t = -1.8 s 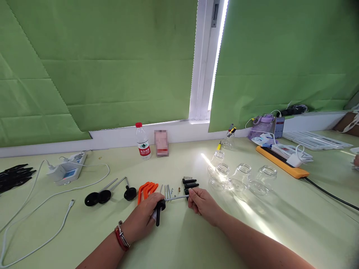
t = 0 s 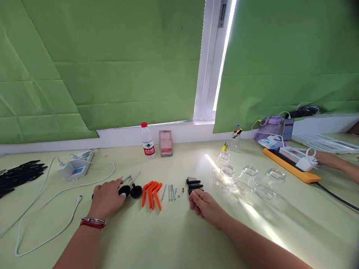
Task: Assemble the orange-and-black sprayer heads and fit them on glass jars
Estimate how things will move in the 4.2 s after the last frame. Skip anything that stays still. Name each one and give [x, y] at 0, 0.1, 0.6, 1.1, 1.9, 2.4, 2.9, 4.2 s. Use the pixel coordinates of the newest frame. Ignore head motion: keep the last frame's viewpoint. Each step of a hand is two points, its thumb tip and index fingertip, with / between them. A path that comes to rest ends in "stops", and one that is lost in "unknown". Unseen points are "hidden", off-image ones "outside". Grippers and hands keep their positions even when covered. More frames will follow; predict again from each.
black sprayer head with metal tube: hidden hidden [112, 192] [111, 187] [152, 198] [148, 196] [154, 201] [161, 214]
small brass nozzle: hidden hidden hidden hidden [165, 212] [167, 216] hidden [192, 199]
left hand: [121, 194]/[124, 183] [118, 194]/[121, 183] [111, 199]/[115, 187] [110, 190]/[110, 183] [152, 199]/[157, 188] [151, 196]/[153, 186] [157, 204]/[162, 194] [166, 217]/[170, 219]
right hand: [191, 192]/[191, 203] [192, 192]/[191, 203] [191, 195]/[189, 200] [185, 194]/[184, 199] [170, 217]/[169, 213] [172, 215]/[173, 221] [189, 215]/[186, 222] [194, 197]/[195, 198]

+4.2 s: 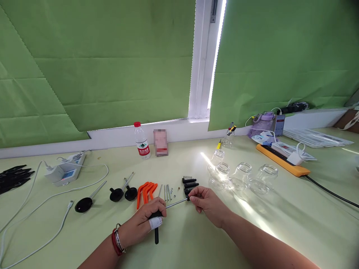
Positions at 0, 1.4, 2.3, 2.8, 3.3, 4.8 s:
black sprayer head with metal tube: [156, 216] [158, 217] [157, 213] [158, 213] [158, 214] [105, 198]
black sprayer head with metal tube: [84, 205] [84, 205] [84, 205] [84, 205] [84, 205] [90, 202]
small brass nozzle: [187, 199] [189, 204] [188, 201] [188, 201] [189, 205] [124, 177]
left hand: [162, 219]/[165, 220] [165, 221]/[167, 223] [163, 220]/[165, 210] [164, 220]/[166, 211] [163, 220]/[166, 211] [92, 200]/[89, 202]
right hand: [189, 197]/[191, 197] [186, 196]/[192, 207] [187, 194]/[191, 205] [187, 195]/[191, 205] [186, 195]/[193, 211] [184, 201]/[190, 212]

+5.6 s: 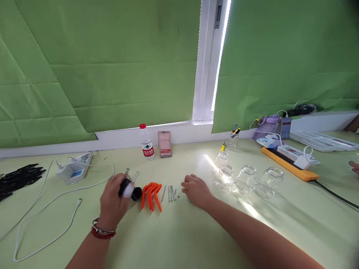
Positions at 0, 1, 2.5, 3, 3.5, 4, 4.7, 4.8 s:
black sprayer head with metal tube: [125, 187] [162, 217] [164, 216] stops
small brass nozzle: [182, 189] [191, 206] [193, 204] stops
left hand: [125, 182]/[123, 175] [168, 223]/[168, 220] [172, 221]/[170, 220] stops
right hand: [186, 189]/[185, 192] [192, 207]/[191, 206] [193, 199]/[196, 209] stops

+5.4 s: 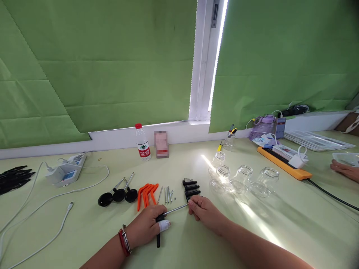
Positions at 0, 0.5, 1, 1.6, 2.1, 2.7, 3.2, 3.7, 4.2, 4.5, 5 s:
black sprayer head with metal tube: [160, 218] [160, 220] [160, 219] [159, 218] [130, 194] [99, 199] [98, 199] stops
black plastic plunger: hidden hidden hidden hidden hidden [192, 199] [187, 205] [181, 219] [171, 226] [172, 221] [172, 223]
small metal spring: hidden hidden hidden hidden hidden hidden [191, 198] [192, 197] [188, 199] [188, 204] [185, 216]
small brass nozzle: [188, 205] [188, 209] [188, 208] [189, 205] [152, 165] hidden hidden hidden hidden hidden hidden
left hand: [169, 223]/[165, 223] [168, 225]/[166, 223] [169, 225]/[166, 225] [168, 223]/[165, 222] [137, 191]/[134, 185] [101, 190]/[101, 193] [108, 182]/[104, 178] [166, 226]/[183, 219] [165, 221]/[177, 220] [173, 229]/[178, 213] [169, 229]/[179, 219]
right hand: [188, 202]/[192, 212] [189, 204]/[193, 214] [188, 204]/[193, 214] [189, 199]/[193, 214] [190, 201]/[195, 214] [197, 196]/[198, 201] [196, 206]/[192, 208] [196, 197]/[191, 198] [193, 204]/[186, 202] [191, 204]/[184, 204] [189, 216]/[184, 220]

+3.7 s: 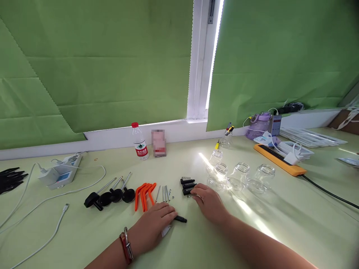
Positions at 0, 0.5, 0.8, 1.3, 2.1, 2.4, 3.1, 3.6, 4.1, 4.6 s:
black plastic plunger: [179, 218] [169, 225] [170, 220] [171, 222] [168, 213] [169, 216] [170, 214] [171, 214] [175, 218] [175, 220]
small metal spring: [190, 196] [186, 198] [186, 202] [183, 214] [185, 204] [186, 205] [185, 208] [183, 212] [178, 213] [178, 215]
left hand: [165, 225]/[182, 218] [163, 220]/[175, 219] [171, 228]/[176, 212] [168, 228]/[177, 218] [170, 218]/[171, 211] [173, 223]/[173, 215] [175, 223]/[175, 222] [175, 224]/[173, 224] [178, 225]/[178, 229] [179, 226]/[178, 230]
right hand: [194, 196]/[189, 197] [191, 202]/[184, 201] [189, 202]/[182, 202] [187, 214]/[183, 218] [189, 205]/[185, 207] [189, 206]/[185, 208] [192, 202]/[189, 205] [185, 209]/[185, 216] [183, 209]/[177, 212] [182, 214]/[174, 217]

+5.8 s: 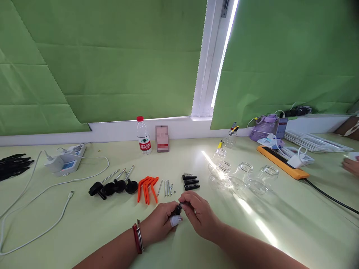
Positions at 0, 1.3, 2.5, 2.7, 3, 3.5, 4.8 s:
black plastic plunger: [177, 211] [164, 219] [146, 220] [147, 216] [147, 211] [147, 211] hidden
black plastic plunger: [192, 187] [192, 187] [179, 209] [179, 210] [182, 211] [178, 215] [167, 214]
small metal spring: hidden hidden [189, 186] [189, 186] [190, 188] [190, 191] [179, 210]
left hand: [181, 219]/[178, 222] [166, 220]/[168, 212] [140, 213]/[147, 212] [156, 209]/[164, 207] [173, 221]/[186, 217] [171, 227]/[177, 232] [171, 219]/[174, 219]
right hand: [186, 206]/[181, 205] [198, 190]/[192, 188] [188, 211]/[182, 215] [186, 207]/[183, 206] [195, 189]/[188, 187] [194, 190]/[187, 187] [186, 209]/[179, 212]

